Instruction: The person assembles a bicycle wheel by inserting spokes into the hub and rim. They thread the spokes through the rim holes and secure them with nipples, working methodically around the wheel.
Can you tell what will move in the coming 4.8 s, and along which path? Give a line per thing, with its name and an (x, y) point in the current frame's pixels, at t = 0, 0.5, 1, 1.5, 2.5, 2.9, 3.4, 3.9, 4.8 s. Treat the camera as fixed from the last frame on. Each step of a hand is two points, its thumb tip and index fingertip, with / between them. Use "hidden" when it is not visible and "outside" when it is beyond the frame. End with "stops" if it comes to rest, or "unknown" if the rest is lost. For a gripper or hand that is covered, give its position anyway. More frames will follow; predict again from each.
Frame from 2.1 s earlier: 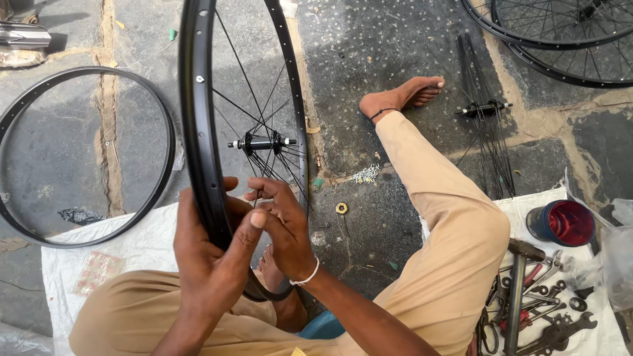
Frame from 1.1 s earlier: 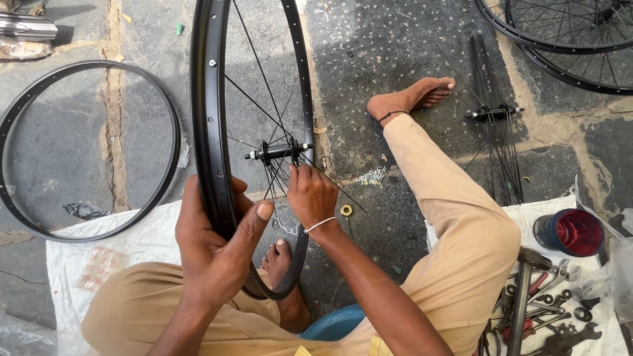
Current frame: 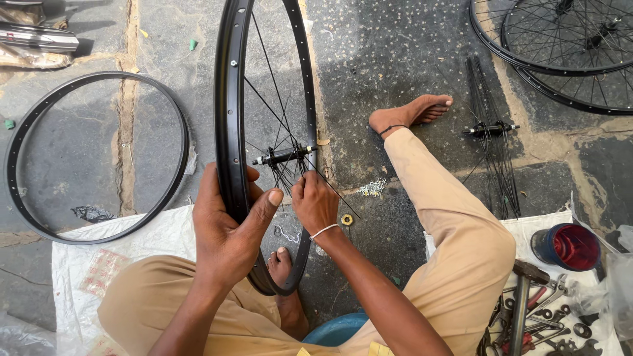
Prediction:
partly laced black bicycle wheel: (267, 140) (260, 142) (267, 143) (267, 148) (267, 148) (256, 155) (252, 151) (244, 142) (252, 178)
left hand: (277, 192)/(252, 180) (276, 193)/(252, 176) (289, 211)/(273, 168) (288, 211)/(275, 172) (281, 209)/(269, 168) (277, 204)/(257, 185) (286, 180)/(267, 165) (278, 179)/(265, 159) (297, 184)/(289, 160)
right hand: (301, 179)/(305, 182) (303, 186)/(298, 187) (283, 162)/(276, 163) (303, 183)/(299, 178) (283, 192)/(266, 185) (358, 180)/(346, 196) (387, 192)/(389, 181) (384, 189)/(387, 186) (262, 139)/(239, 127)

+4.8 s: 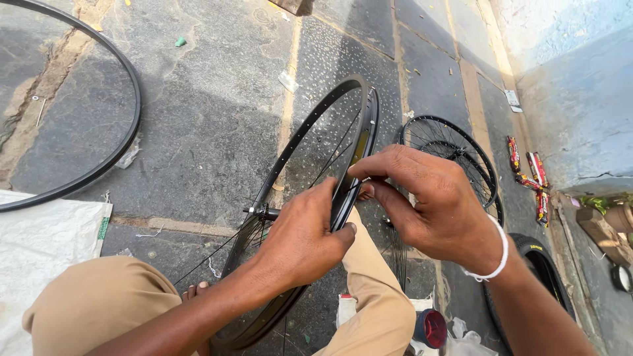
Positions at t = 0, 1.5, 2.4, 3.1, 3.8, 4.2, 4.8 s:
partly laced black bicycle wheel: (297, 208) (293, 207) (313, 180) (320, 165) (286, 198) (280, 203) (278, 202)
small silver spoke nipple: hidden hidden hidden hidden (355, 189) (339, 194) (332, 198)
left hand: (348, 229)/(338, 205) (354, 216)/(338, 200) (330, 226)/(323, 200) (337, 216)/(330, 189) (336, 223)/(328, 205) (339, 228)/(327, 206) (336, 232)/(326, 210)
right hand: (369, 188)/(360, 172) (354, 168)/(375, 169) (331, 219)/(331, 220) (325, 242)/(328, 239) (357, 192)/(354, 175) (347, 197)/(365, 190) (338, 205)/(358, 193)

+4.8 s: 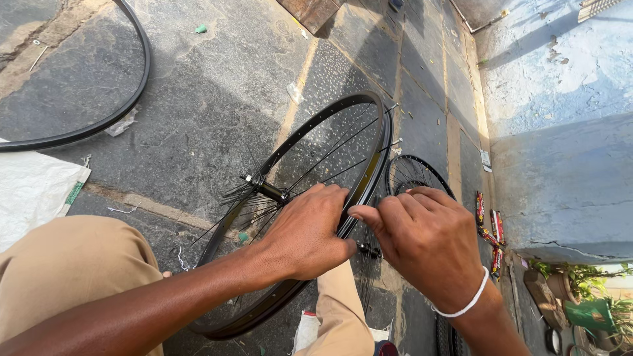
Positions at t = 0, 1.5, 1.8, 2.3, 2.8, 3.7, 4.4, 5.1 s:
partly laced black bicycle wheel: (292, 208) (318, 179) (342, 183) (343, 182) (343, 183) (341, 182) (348, 186) (346, 192)
small silver spoke nipple: (354, 213) (373, 149) (358, 143) (360, 138) (363, 132) (361, 130) (372, 142) (374, 149)
left hand: (346, 247)/(337, 223) (353, 232)/(349, 155) (327, 235)/(313, 204) (336, 232)/(320, 206) (339, 226)/(321, 200) (341, 236)/(325, 201) (348, 243)/(331, 216) (345, 247)/(333, 219)
right hand: (359, 221)/(381, 212) (277, 228)/(272, 213) (281, 214)/(299, 194) (273, 194)/(270, 202) (263, 207)/(267, 203) (308, 213)/(300, 204) (295, 202)/(293, 194) (297, 209)/(303, 196)

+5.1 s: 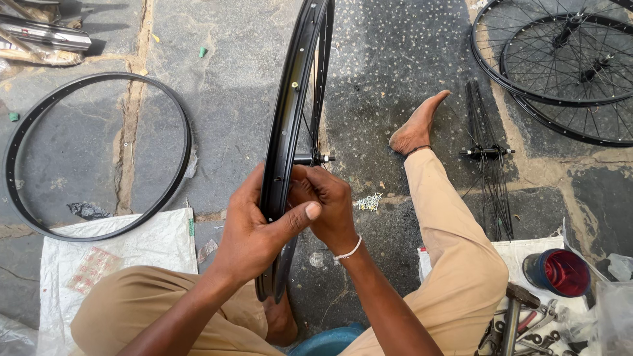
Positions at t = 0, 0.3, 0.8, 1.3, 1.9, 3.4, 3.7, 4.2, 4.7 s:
partly laced black bicycle wheel: (295, 148) (289, 153) (283, 156) (283, 155) (262, 168) (253, 193) stops
small silver spoke nipple: (295, 85) (299, 76) (276, 73) (279, 70) hidden hidden hidden hidden hidden
left hand: (315, 205)/(303, 180) (312, 203)/(298, 186) (310, 187)/(290, 179) (308, 190)/(290, 178) (285, 190)/(260, 187) (303, 201)/(292, 185) (303, 202)/(290, 177) (310, 207)/(296, 187) (306, 205)/(294, 181)
right hand: (287, 181)/(287, 166) (301, 180)/(301, 167) (293, 220)/(280, 224) (297, 202)/(286, 212) (375, 198)/(379, 198) (285, 175)/(256, 162) (279, 178)/(242, 169) (278, 176)/(249, 169) (271, 180)/(257, 169)

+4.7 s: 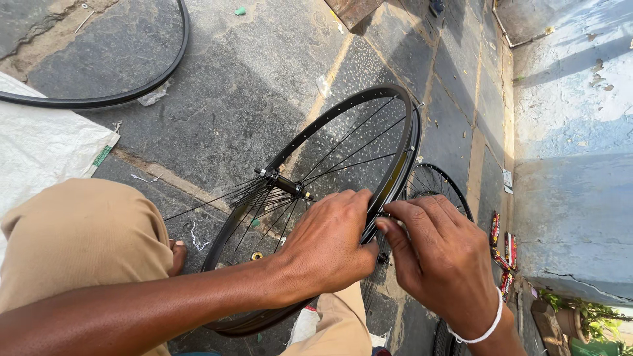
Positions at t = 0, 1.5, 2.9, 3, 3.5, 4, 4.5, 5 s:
partly laced black bicycle wheel: (310, 204) (315, 210) (361, 171) (356, 167) (370, 189) (326, 216) (309, 218) (307, 219)
small silver spoke nipple: hidden hidden hidden hidden (342, 211) (406, 226) (392, 227) (386, 231)
left hand: (368, 247)/(362, 220) (373, 251)/(370, 224) (362, 239)/(359, 187) (358, 242)/(352, 185) (372, 244)/(375, 205) (364, 261)/(368, 226) (356, 266)/(363, 234) (358, 268)/(363, 233)
right hand: (387, 220)/(393, 208) (394, 234)/(394, 212) (311, 248)/(314, 240) (310, 246)/(313, 239) (340, 217)/(341, 211) (407, 225)/(417, 214) (400, 239)/(400, 225) (382, 236)/(414, 242)

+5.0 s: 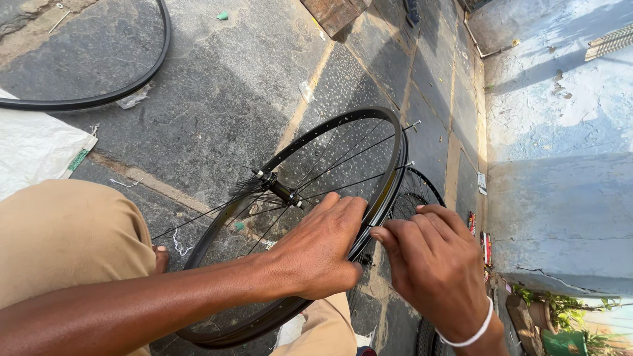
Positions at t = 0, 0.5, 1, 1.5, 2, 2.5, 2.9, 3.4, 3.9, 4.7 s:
partly laced black bicycle wheel: (295, 220) (293, 220) (295, 220) (363, 195) (362, 185) (362, 181) (367, 179) (363, 177) (364, 181) (370, 187)
small silver spoke nipple: (373, 228) (379, 229) (377, 232) (384, 172) (380, 143) (383, 132) (376, 141) (374, 133) (380, 131) (397, 140)
left hand: (346, 267)/(350, 232) (345, 267)/(349, 234) (351, 268)/(361, 220) (367, 235)/(378, 179) (345, 236)/(336, 200) (347, 229)/(337, 194) (350, 240)/(339, 206) (346, 231)/(334, 198) (351, 224)/(337, 194) (357, 249)/(353, 209)
right hand: (369, 234)/(400, 238) (368, 240)/(400, 242) (381, 245)/(392, 220) (272, 226)/(273, 221) (297, 210)/(315, 195) (246, 195)/(246, 186) (248, 171)/(237, 165) (279, 154)/(293, 137) (279, 188)/(274, 195) (334, 199)/(321, 186)

